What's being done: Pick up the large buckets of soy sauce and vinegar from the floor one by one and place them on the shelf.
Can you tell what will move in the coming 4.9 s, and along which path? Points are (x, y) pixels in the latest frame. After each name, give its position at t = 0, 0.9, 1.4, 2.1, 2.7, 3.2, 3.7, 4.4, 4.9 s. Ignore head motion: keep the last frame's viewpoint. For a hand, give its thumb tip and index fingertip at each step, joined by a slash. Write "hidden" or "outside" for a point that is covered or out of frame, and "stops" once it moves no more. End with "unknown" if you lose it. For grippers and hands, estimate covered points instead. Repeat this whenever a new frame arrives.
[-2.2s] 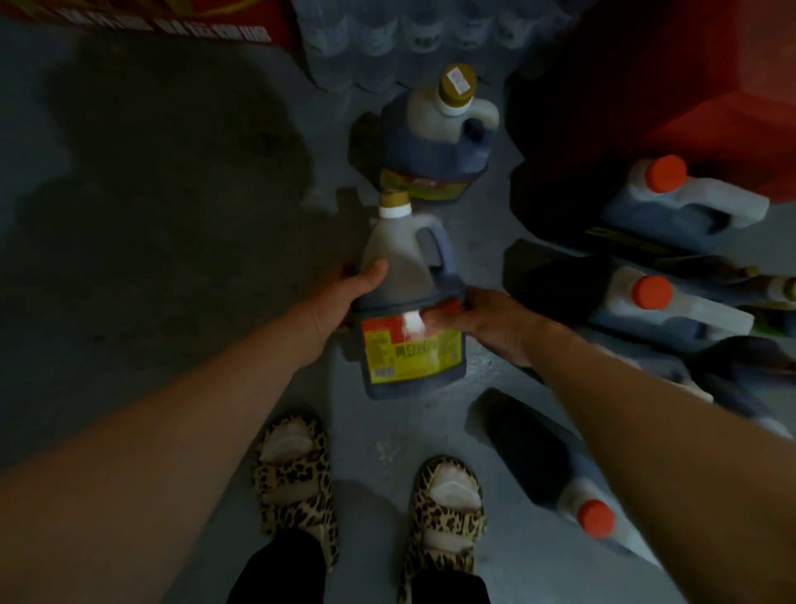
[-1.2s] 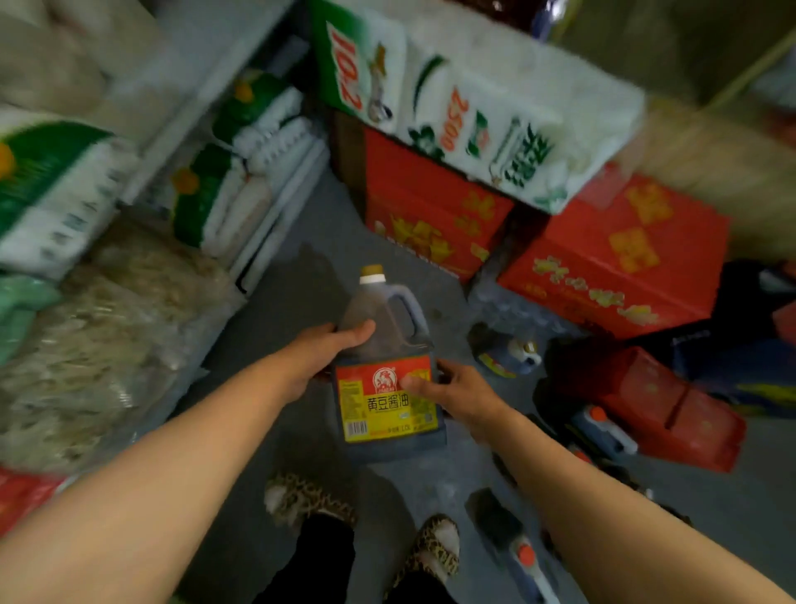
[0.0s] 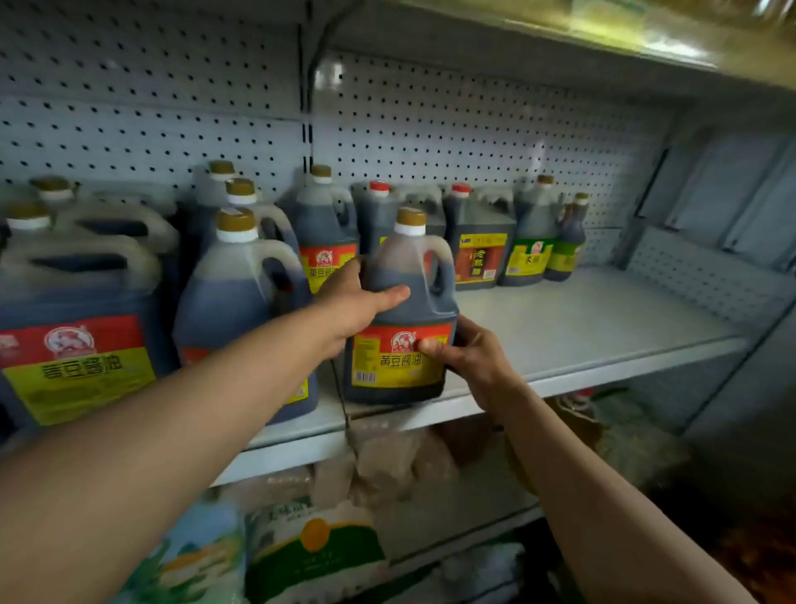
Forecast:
soy sauce jug with gold cap: (400, 318) (357, 277) (364, 285) (352, 262) stops
left hand: (410, 289)/(384, 264) (357, 249)/(331, 232) (380, 249)/(335, 228) outside unknown
right hand: (422, 345)/(425, 319) (372, 301)/(372, 281) (420, 298)/(440, 285) outside unknown

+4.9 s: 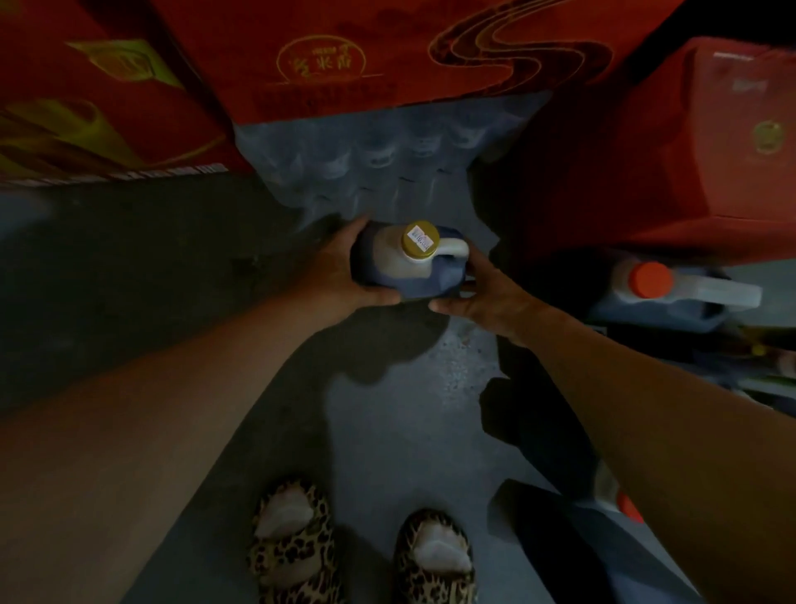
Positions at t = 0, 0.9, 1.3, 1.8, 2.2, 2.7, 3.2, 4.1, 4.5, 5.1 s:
soy sauce jug with gold cap: (408, 260) (295, 397) outside hidden hidden hidden hidden hidden hidden hidden
left hand: (397, 295)/(369, 211) (249, 361)/(251, 349) unknown
right hand: (437, 309)/(446, 246) (332, 403)/(335, 366) unknown

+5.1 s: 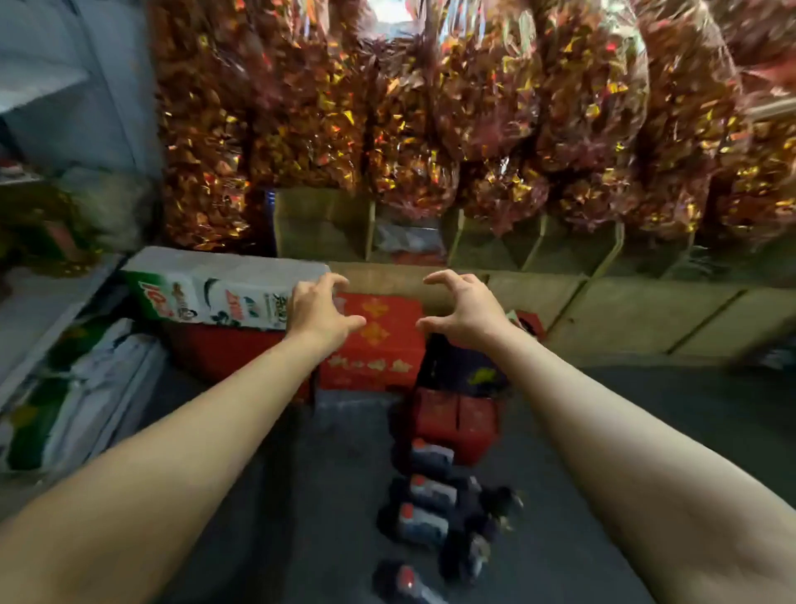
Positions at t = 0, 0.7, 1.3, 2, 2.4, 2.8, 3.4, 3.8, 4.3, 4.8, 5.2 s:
square vinegar jug with red cap: (410, 585) (410, 585) (410, 585) (418, 597) (419, 597) (421, 598) outside (394, 580) (329, 448) (68, 256) outside
left hand: (367, 318)/(344, 286) (462, 479)/(448, 445) (421, 582)/(411, 550) outside/(400, 559) outside/(404, 561) (411, 598)/(409, 567) (404, 578)/(389, 579) (388, 552)/(379, 550) (314, 422)/(297, 433) (15, 209)/(8, 234) outside
right hand: (415, 325)/(426, 284) (515, 505)/(527, 469) outside/(469, 587) outside/(446, 598) outside outside outside (414, 571)/(417, 573) (351, 456)/(351, 448) (89, 277)/(105, 268) outside

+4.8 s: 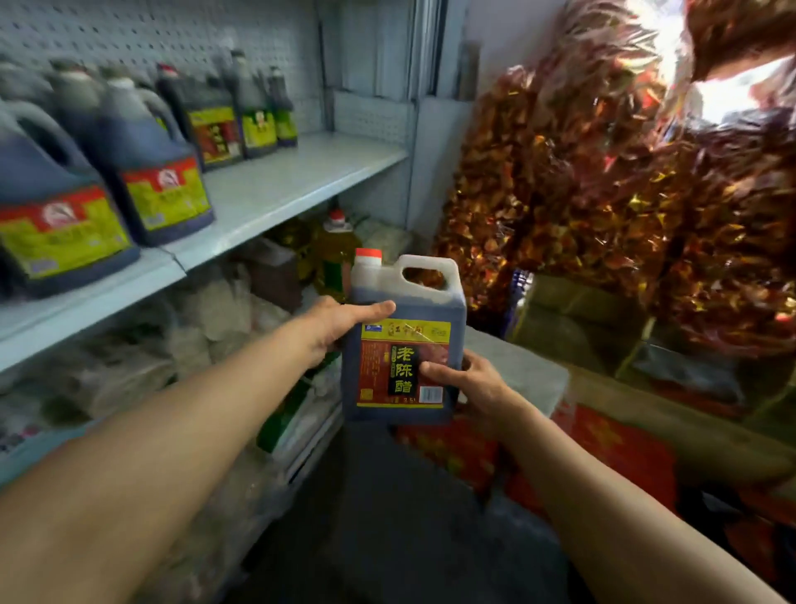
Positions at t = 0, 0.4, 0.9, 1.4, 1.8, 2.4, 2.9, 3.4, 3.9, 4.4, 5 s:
square vinegar jug with red cap: (403, 342) (314, 217) (268, 148) (227, 142) (209, 140) (198, 139) (211, 126) (206, 140) (206, 140) hidden hidden
left hand: (397, 305)/(374, 315) (310, 181)/(286, 204) (262, 132)/(239, 134) (219, 126)/(178, 127) (199, 123)/(161, 124) (186, 124)/(146, 131) (222, 126)/(172, 133) (296, 156)/(272, 133) (391, 230)/(376, 199) (572, 323)/(549, 276) (780, 596)/(734, 521)
right hand: (419, 374)/(424, 360) (336, 239)/(338, 229) (290, 173)/(282, 163) (249, 163)/(237, 153) (231, 164)/(220, 149) (221, 165)/(210, 147) (253, 155)/(252, 135) (336, 161)/(337, 131) (447, 241)/(462, 203) (673, 361)/(696, 304) outside

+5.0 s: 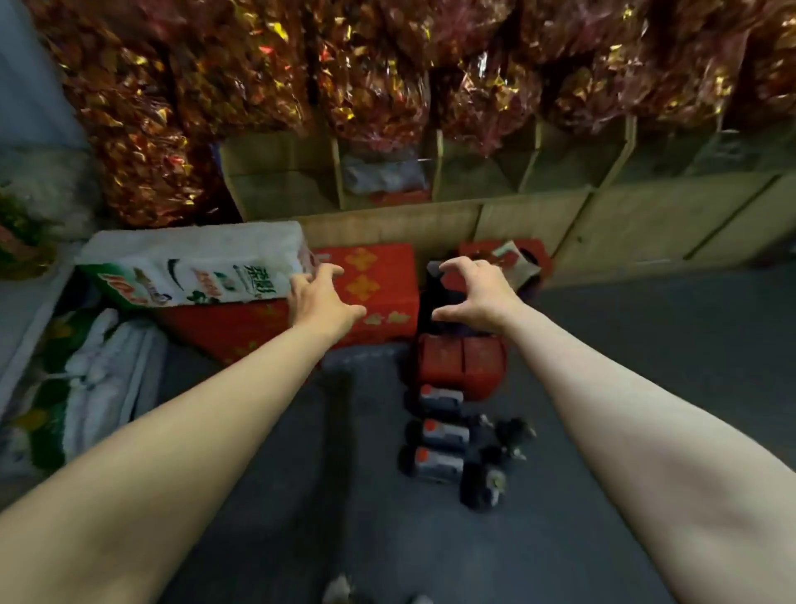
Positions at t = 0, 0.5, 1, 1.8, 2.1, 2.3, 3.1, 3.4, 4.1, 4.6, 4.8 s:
square vinegar jug with red cap: (437, 466) (437, 466) (437, 466) (439, 464) (437, 466) (429, 464) (379, 517) (351, 516) (112, 427) outside outside
left hand: (367, 303)/(339, 272) (410, 418)/(396, 394) (423, 471)/(410, 446) (425, 481)/(418, 443) (419, 480)/(418, 444) (414, 475)/(414, 447) (369, 511)/(366, 507) (336, 508)/(334, 503) (92, 410)/(105, 416) outside outside
right hand: (424, 317)/(440, 272) (462, 433)/(479, 406) (446, 491)/(469, 467) (443, 491)/(456, 470) (440, 497)/(453, 474) (435, 503)/(447, 479) (394, 542)/(397, 529) (370, 540)/(373, 524) (163, 442)/(183, 422) outside outside

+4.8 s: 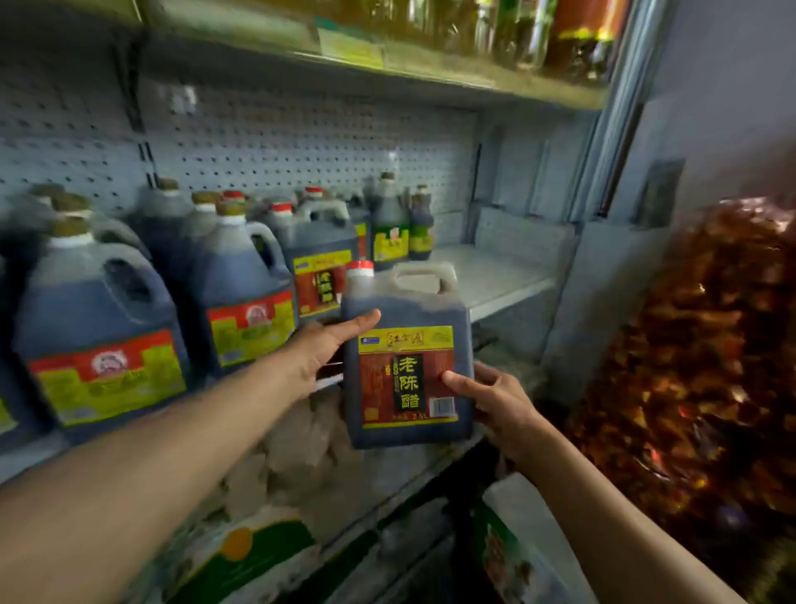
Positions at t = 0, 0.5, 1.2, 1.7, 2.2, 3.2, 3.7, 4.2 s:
square vinegar jug with red cap: (407, 357) (369, 280) (354, 271) (357, 271) (354, 271) (327, 323) hidden hidden
left hand: (383, 320)/(373, 330) (357, 279)/(331, 261) (337, 274)/(309, 263) (335, 267)/(308, 276) (349, 289)/(309, 289) outside unknown
right hand: (438, 378)/(441, 368) (390, 316)/(385, 293) (374, 301)/(366, 282) (371, 303)/(367, 287) (409, 309)/(421, 282) outside unknown

